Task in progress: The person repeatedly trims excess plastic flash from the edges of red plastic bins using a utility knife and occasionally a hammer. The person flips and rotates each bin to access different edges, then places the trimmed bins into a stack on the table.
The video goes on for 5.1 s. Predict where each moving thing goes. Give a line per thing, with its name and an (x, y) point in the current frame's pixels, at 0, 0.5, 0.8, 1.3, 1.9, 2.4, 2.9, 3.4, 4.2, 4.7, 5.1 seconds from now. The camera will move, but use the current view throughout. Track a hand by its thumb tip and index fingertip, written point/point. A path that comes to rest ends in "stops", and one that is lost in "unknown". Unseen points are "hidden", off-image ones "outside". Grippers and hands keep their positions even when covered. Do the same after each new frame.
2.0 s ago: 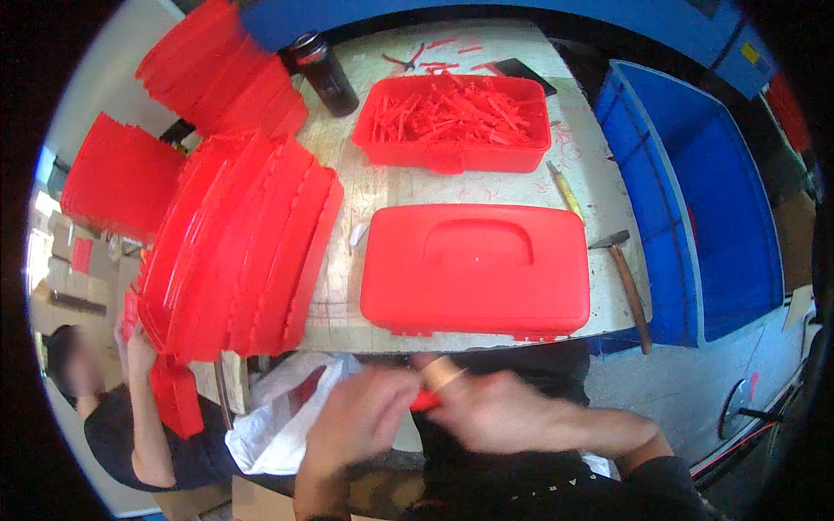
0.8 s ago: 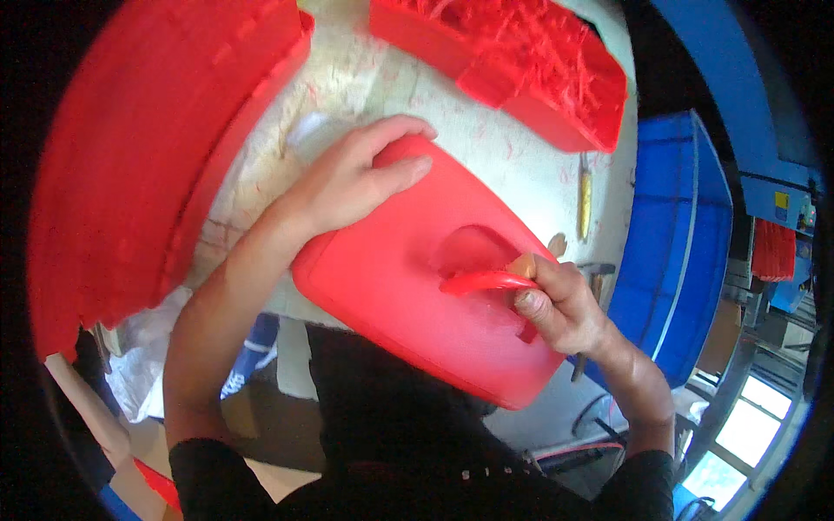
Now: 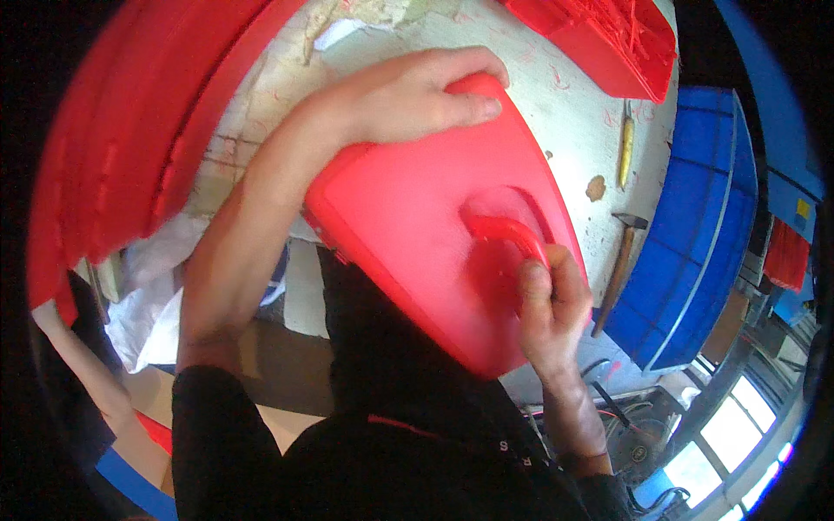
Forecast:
red plastic toolbox lid: (450, 228) (441, 232) (440, 244) (439, 251) (464, 260) (489, 196) (467, 190) (396, 296) (420, 263) (416, 261) (413, 256)
red plastic handle: (515, 234) (517, 230) (506, 232) (492, 243) (538, 278) (525, 160) (485, 154) (406, 385) (501, 329) (512, 339) (508, 342)
yellow utility knife: (627, 147) (627, 147) (627, 147) (627, 147) (627, 147) (627, 147) (614, 124) (641, 230) (547, 337) (543, 341) (544, 380)
left hand: (489, 113)/(499, 92) (491, 132)/(506, 101) (485, 133)/(508, 105) (473, 144)/(497, 120) (554, 245)/(544, 205) (523, 120)/(482, 96) (522, 111)/(497, 101) (404, 344)/(399, 305) (409, 326)/(427, 262) (421, 350)/(436, 279) (414, 358)/(433, 280)
right hand: (524, 264)/(526, 265) (528, 251)/(527, 235) (507, 247)/(514, 224) (483, 264)/(499, 229) (597, 34)/(602, 26) (637, 221)/(642, 215) (605, 128)/(611, 129) (623, 238)/(621, 222) (531, 329)/(530, 332) (530, 333)/(530, 335) (518, 376)/(525, 359)

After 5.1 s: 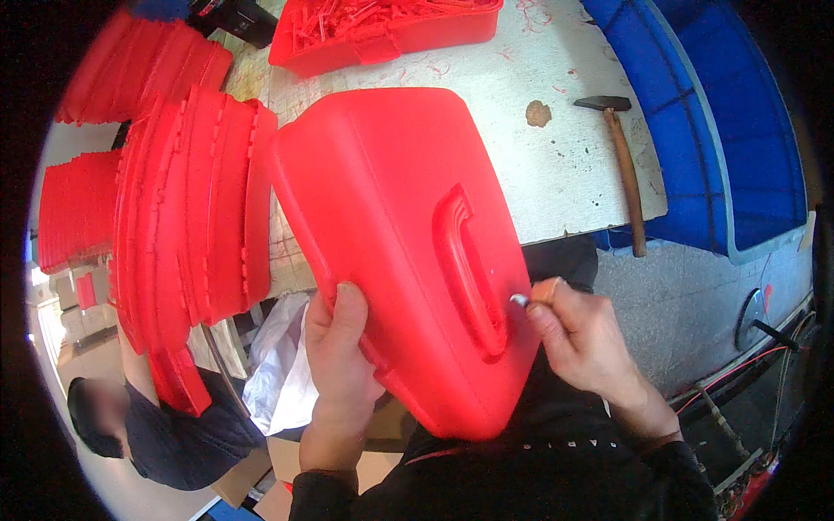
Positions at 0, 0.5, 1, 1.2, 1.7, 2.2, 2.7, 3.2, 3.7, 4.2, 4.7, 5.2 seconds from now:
red plastic toolbox lid: (410, 258) (412, 249) hidden (64, 263) (124, 216) (129, 243) stops
yellow utility knife: (525, 303) (574, 281) (569, 120) (578, 128) (585, 114) stops
red plastic toolbox lid: (705, 107) (705, 107) (705, 107) (705, 107) (705, 107) (659, 113) (706, 75) hidden (414, 177) (424, 195) (402, 180) (361, 187)
thin red plastic strip: hidden hidden hidden hidden hidden hidden hidden hidden hidden hidden outside (414, 34)
left hand: (332, 290)/(356, 250) (317, 285)/(339, 240) unknown
right hand: (524, 317)/(523, 297) (543, 291)/(550, 284) (559, 154)/(562, 115) (581, 180)/(584, 161) (741, 95)/(733, 86) (632, 111)/(631, 109) (673, 152)/(670, 129) unknown

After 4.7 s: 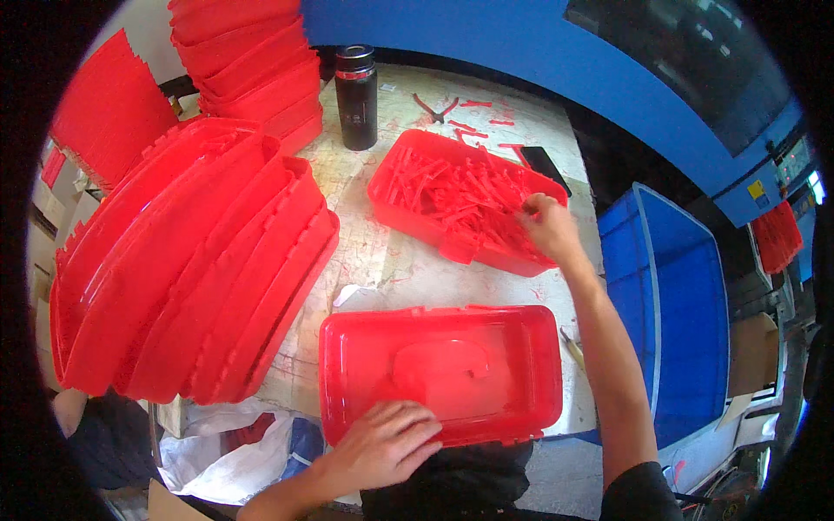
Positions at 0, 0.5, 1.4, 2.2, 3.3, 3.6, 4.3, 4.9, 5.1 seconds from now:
red plastic toolbox lid: (440, 374) (460, 401) (455, 379) (438, 431) (445, 431) (478, 425) (462, 441) stops
thin red plastic strip: (524, 214) (522, 291) (590, 425) (467, 330) (464, 335) (467, 330) (465, 347) hidden hidden
left hand: (442, 447)/(439, 426) (455, 353)/(448, 297) (517, 357)/(541, 348) (441, 335)/(459, 319) (451, 336)/(441, 320) (458, 331)/(448, 321) (454, 348)/(450, 338) stops
right hand: (516, 217)/(525, 214) (539, 296)/(536, 292) (593, 431)/(585, 422) (489, 360)/(489, 350) (469, 338)/(464, 353) (476, 333)/(477, 343) (471, 354)/(474, 366) (475, 352)/(464, 372) (470, 354)/(472, 362)

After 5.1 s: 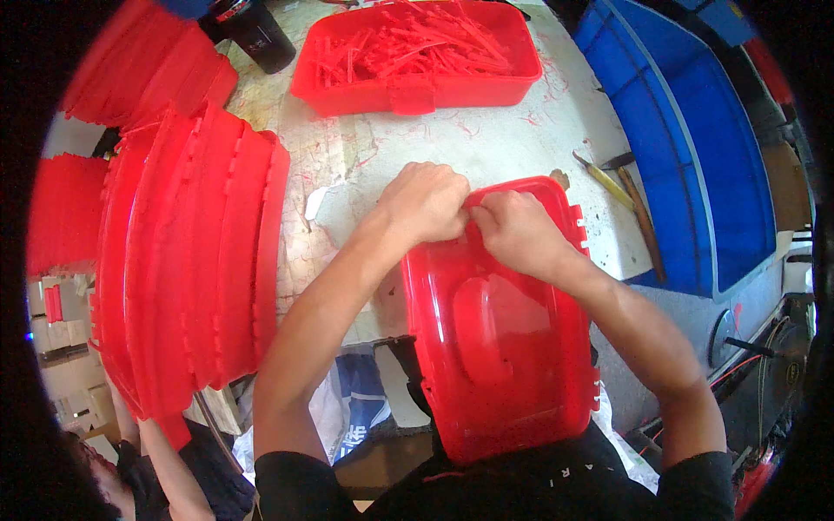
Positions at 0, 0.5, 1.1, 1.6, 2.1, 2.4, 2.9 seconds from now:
red plastic toolbox lid: (502, 326) (499, 324) (500, 320) (477, 304) (472, 277) stops
thin red plastic strip: hidden hidden hidden hidden outside (555, 144) (613, 334)
left hand: (451, 215)/(443, 206) (451, 206)/(440, 198) (451, 197)/(444, 192) (436, 199)/(414, 199) (313, 279)/(296, 273) (505, 190)/(521, 193) (621, 289)/(632, 284)
right hand: (474, 212)/(482, 222) (481, 197)/(470, 216) (478, 186)/(468, 200) (511, 48)/(518, 46) (502, 6)/(504, 21) (545, 146)/(535, 142) (629, 324)/(631, 288)

